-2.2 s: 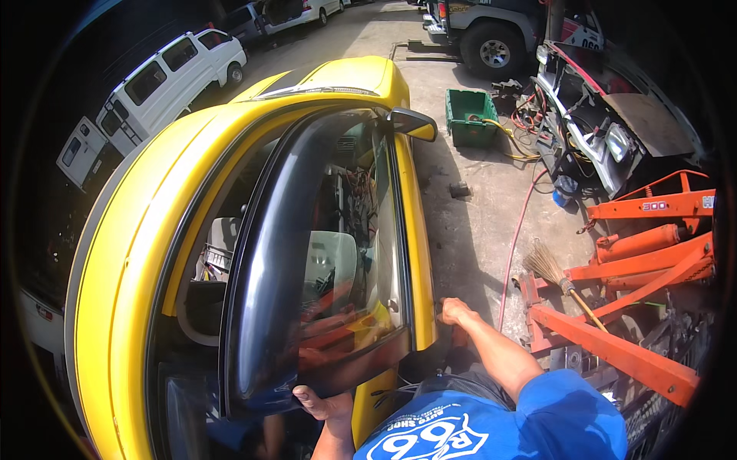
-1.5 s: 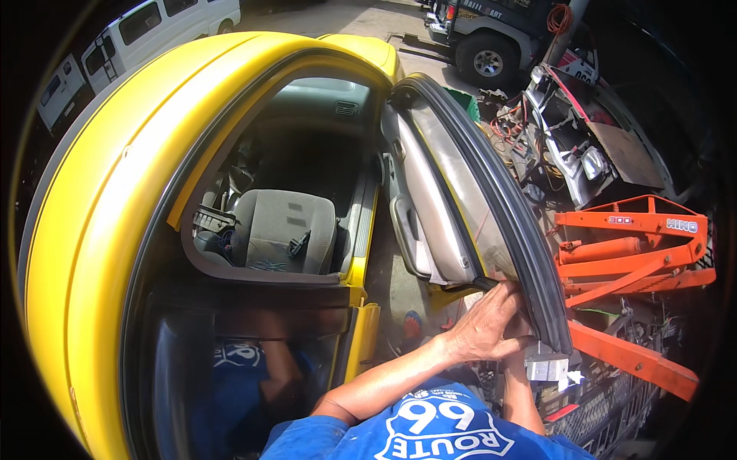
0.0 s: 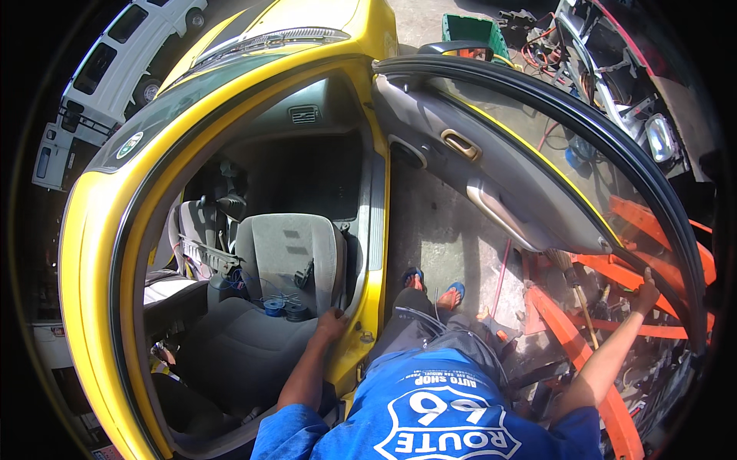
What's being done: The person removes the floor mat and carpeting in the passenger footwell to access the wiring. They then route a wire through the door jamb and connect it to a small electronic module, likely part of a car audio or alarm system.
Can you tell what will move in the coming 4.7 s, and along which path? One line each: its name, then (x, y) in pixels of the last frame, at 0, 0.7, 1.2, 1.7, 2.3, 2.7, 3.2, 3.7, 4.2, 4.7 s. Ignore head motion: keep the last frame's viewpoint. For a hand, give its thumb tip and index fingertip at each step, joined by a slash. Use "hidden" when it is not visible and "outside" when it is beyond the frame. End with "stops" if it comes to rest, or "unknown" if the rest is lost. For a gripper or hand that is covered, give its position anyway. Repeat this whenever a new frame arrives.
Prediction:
yellow car door: (501, 172) hidden hidden (466, 156) (336, 144) stops
left hand: (347, 318)/(340, 313) (323, 224)/(314, 223) (324, 223)/(316, 220) (330, 216)/(324, 216) (332, 128)/(334, 130) (307, 140)/(313, 139) (296, 145)/(302, 142) (296, 146)/(301, 144) (297, 145)/(302, 143) (306, 123)/(314, 129)

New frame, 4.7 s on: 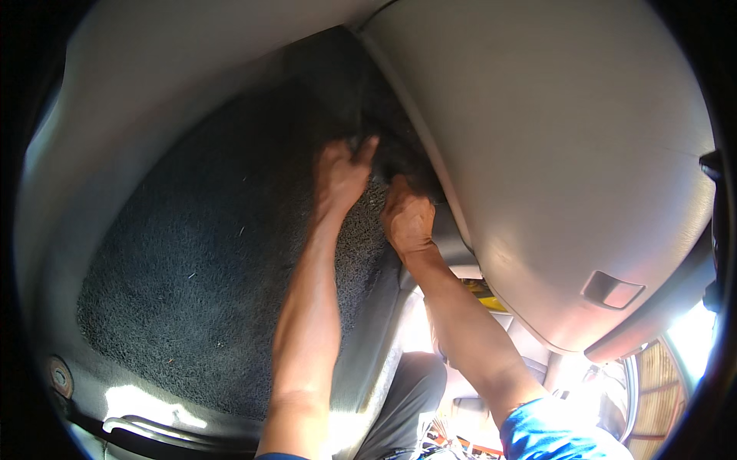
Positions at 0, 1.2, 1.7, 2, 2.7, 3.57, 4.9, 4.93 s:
grey footwell carpet: (368, 127) (365, 159) (351, 166) (359, 149) (343, 148) (353, 151) (323, 139) (334, 137)
left hand: (382, 134)/(355, 151) (342, 184)/(332, 214) (297, 189)/(264, 172) (365, 104)/(317, 66) (290, 83)/(275, 82) (369, 147)/(367, 146) (348, 156)/(337, 144) (346, 155)/(335, 143)
right hand: (391, 201)/(398, 196) (395, 188)/(412, 172) (372, 210)/(383, 153) (283, 124)/(292, 115) (389, 189)/(393, 173) (406, 206)/(394, 184) (381, 142)/(394, 122) (384, 144)/(398, 127)

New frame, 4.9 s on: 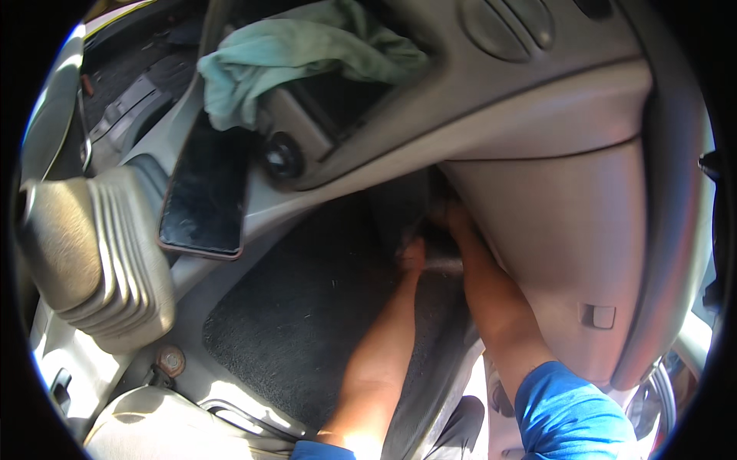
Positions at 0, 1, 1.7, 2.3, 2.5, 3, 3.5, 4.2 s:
grey footwell carpet: (415, 221) (409, 226) (408, 232) (421, 242) (412, 240) (424, 249) (415, 234) (417, 237)
left hand: (422, 231)/(412, 221) (460, 271)/(463, 258) (452, 269)/(455, 262) (468, 253)/(480, 243) (481, 255)/(483, 244) (478, 259)/(470, 245) (468, 278)/(466, 268) (455, 275)/(455, 271)
right hand: (451, 222)/(462, 206) (477, 313)/(483, 304) (468, 258)/(466, 246) (414, 204)/(415, 198) (405, 195)/(406, 188) (423, 191)/(426, 182) (449, 234)/(449, 227) (448, 231)/(448, 224)

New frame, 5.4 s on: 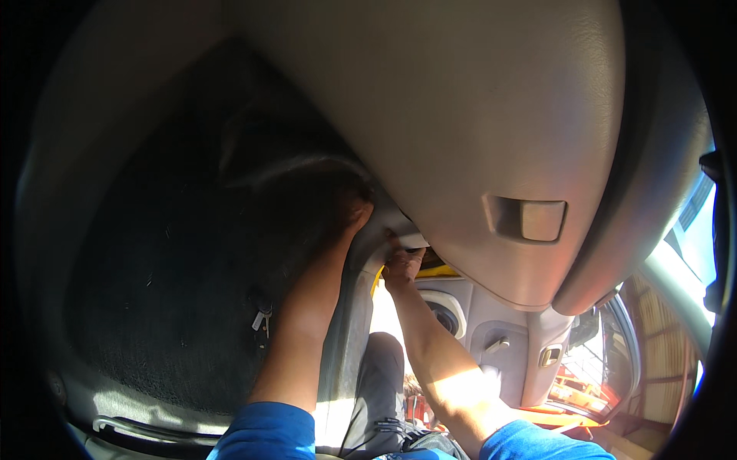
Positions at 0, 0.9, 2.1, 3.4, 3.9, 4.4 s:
grey footwell carpet: (271, 144) (271, 144) (271, 144) (302, 200) (267, 274) (232, 367)
grey plastic kick panel: (380, 228) (376, 224) (357, 242) (177, 286) stops
left hand: (367, 190)/(360, 189) (360, 192)/(343, 199) (335, 207)/(322, 216) (277, 216)/(289, 204) (342, 212)/(335, 171) (243, 296)/(234, 280)
right hand: (388, 232)/(411, 230) (376, 251)/(388, 248) (366, 291)/(398, 274) (333, 225)/(335, 238) (215, 333)/(195, 310) (323, 403)/(310, 393)

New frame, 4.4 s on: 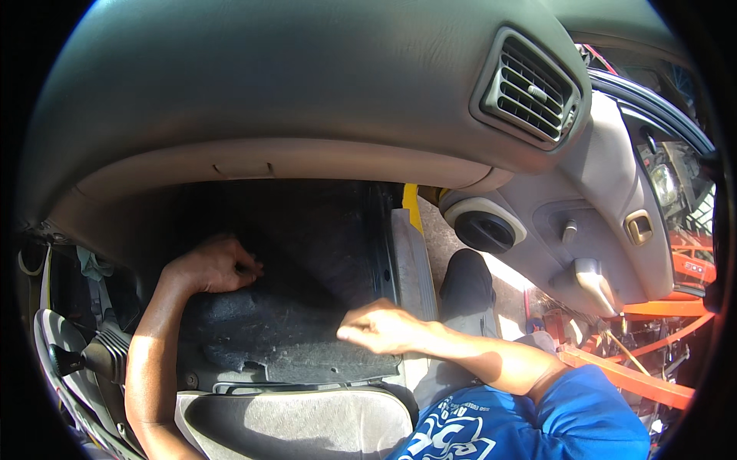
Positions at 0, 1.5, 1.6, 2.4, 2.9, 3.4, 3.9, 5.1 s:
grey footwell carpet: (276, 322) (217, 244) stops
left hand: (256, 276)/(258, 271) (345, 177)/(340, 170) (337, 164)/(334, 157) (282, 147)/(291, 136) (319, 151)/(325, 157) (350, 160)/(357, 169) (330, 153)/(331, 156) (345, 160)/(352, 163)
right hand: (340, 336)/(341, 331) (392, 317)/(395, 311) (406, 311)/(409, 303) (405, 305)/(409, 299) stops

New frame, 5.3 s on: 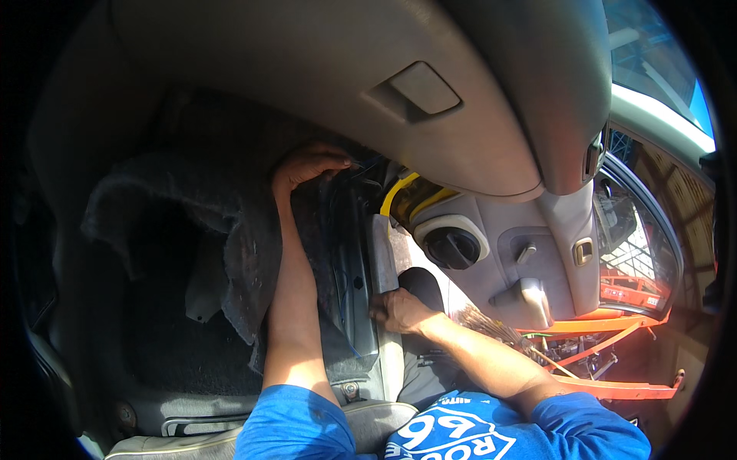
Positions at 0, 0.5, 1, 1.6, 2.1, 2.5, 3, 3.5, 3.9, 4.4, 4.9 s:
left hand: (349, 162)/(352, 166) (356, 157)/(368, 159) (298, 130)/(291, 136) (295, 115)/(294, 116) (295, 110)/(297, 109) (295, 111)/(297, 112) (302, 138)/(304, 137) (327, 151)/(333, 150) (329, 144)/(326, 148) (331, 146)/(329, 149) (346, 153)/(347, 150)

